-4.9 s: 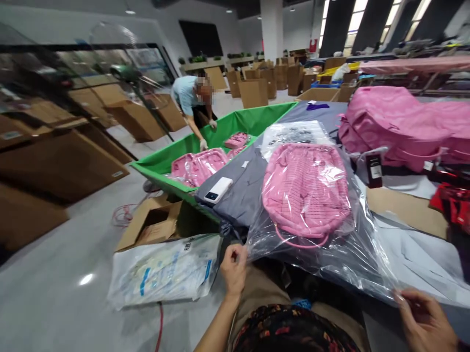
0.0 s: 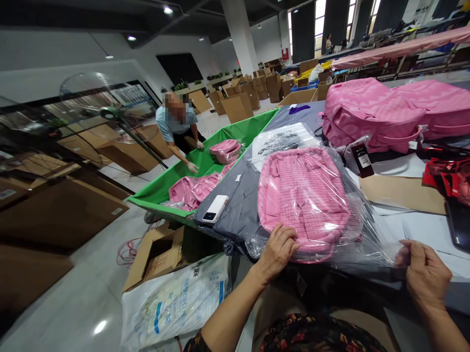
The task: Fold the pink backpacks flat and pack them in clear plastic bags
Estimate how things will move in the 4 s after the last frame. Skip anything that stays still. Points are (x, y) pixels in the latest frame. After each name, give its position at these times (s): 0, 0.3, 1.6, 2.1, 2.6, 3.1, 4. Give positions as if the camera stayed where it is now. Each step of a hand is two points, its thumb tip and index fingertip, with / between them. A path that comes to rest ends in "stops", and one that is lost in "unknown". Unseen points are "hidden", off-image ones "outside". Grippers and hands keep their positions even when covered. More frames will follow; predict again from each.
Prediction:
pink backpack in clear plastic bag: (303, 202) (304, 200) (296, 200) (295, 197) (301, 199) stops
left hand: (297, 243)/(297, 245) (297, 235)/(296, 236) (298, 226)/(295, 236) (299, 228)/(294, 236) (297, 226)/(294, 236) (298, 224)/(295, 232) (297, 223)/(296, 231)
right hand: (408, 237)/(400, 241) (417, 239)/(409, 245) outside outside outside (325, 241)/(335, 239) (330, 252)/(316, 238)

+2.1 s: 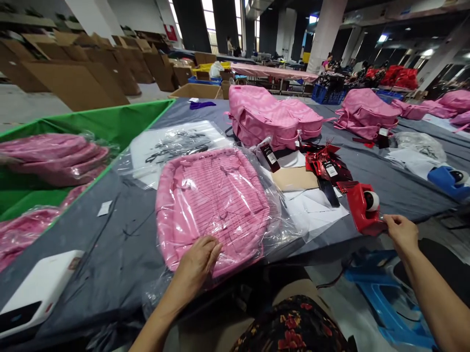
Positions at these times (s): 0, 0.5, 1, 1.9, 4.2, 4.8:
pink backpack in clear plastic bag: (213, 210) (220, 210) (220, 205) (219, 206) (223, 206) (216, 202)
left hand: (224, 245)/(221, 255) (222, 243)/(221, 255) (222, 240)/(222, 250) (221, 240)/(222, 247) (188, 259)/(182, 267) (188, 258)/(188, 259)
right hand: (384, 218)/(387, 221) (339, 218)/(347, 234) (254, 244)/(262, 238) (260, 252)/(245, 247) unknown

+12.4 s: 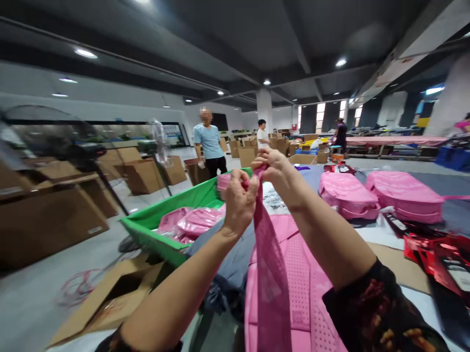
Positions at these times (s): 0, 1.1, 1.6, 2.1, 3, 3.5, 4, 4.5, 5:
pink backpack: (297, 288) (284, 249) (289, 254) (305, 260) (303, 274) (304, 263) (301, 268) (302, 263) (299, 268)
left hand: (256, 175)/(248, 182) (264, 256)/(262, 257) (256, 217)/(254, 214) (286, 219)/(286, 215) (327, 244)/(337, 239) unknown

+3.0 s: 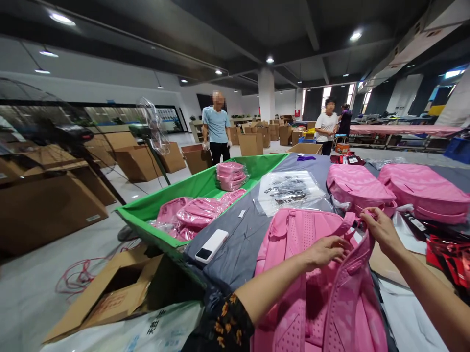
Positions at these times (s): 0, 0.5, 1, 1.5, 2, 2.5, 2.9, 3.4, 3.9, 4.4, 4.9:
pink backpack: (316, 286) (320, 278) (316, 284) (320, 282) (311, 279) (312, 281) (306, 251) (321, 291) (321, 308) (320, 296) (324, 297)
right hand: (358, 212)/(359, 214) (354, 251)/(359, 247) (383, 234)/(384, 239) (385, 232)/(384, 227) (314, 216)/(317, 212) (319, 224)/(320, 215) (326, 226)/(326, 217) (323, 226)/(325, 216) (324, 239)/(326, 231) (317, 229)/(322, 232) (323, 230)/(321, 228)

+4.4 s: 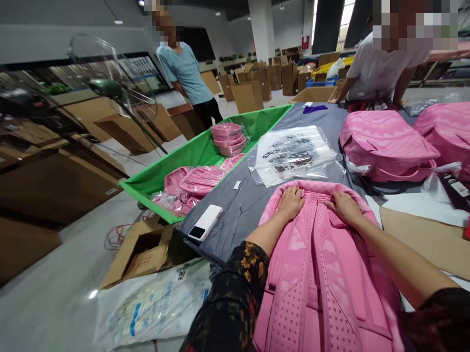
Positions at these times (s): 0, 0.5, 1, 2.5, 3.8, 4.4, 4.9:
pink backpack: (323, 269) (328, 271) (328, 257) (310, 237) (320, 262) (324, 257) (318, 249)
left hand: (303, 197)/(302, 194) (326, 226)/(320, 205) (329, 229)/(329, 213) (327, 221)/(322, 205) (302, 210)/(301, 202) (306, 206)/(301, 190) (318, 308)/(307, 305)
right hand: (325, 199)/(330, 202) (332, 201)/(330, 199) (346, 201)/(343, 190) (286, 188)/(289, 184) (304, 189)/(307, 186) (311, 253)/(302, 242) (315, 232)/(308, 224)

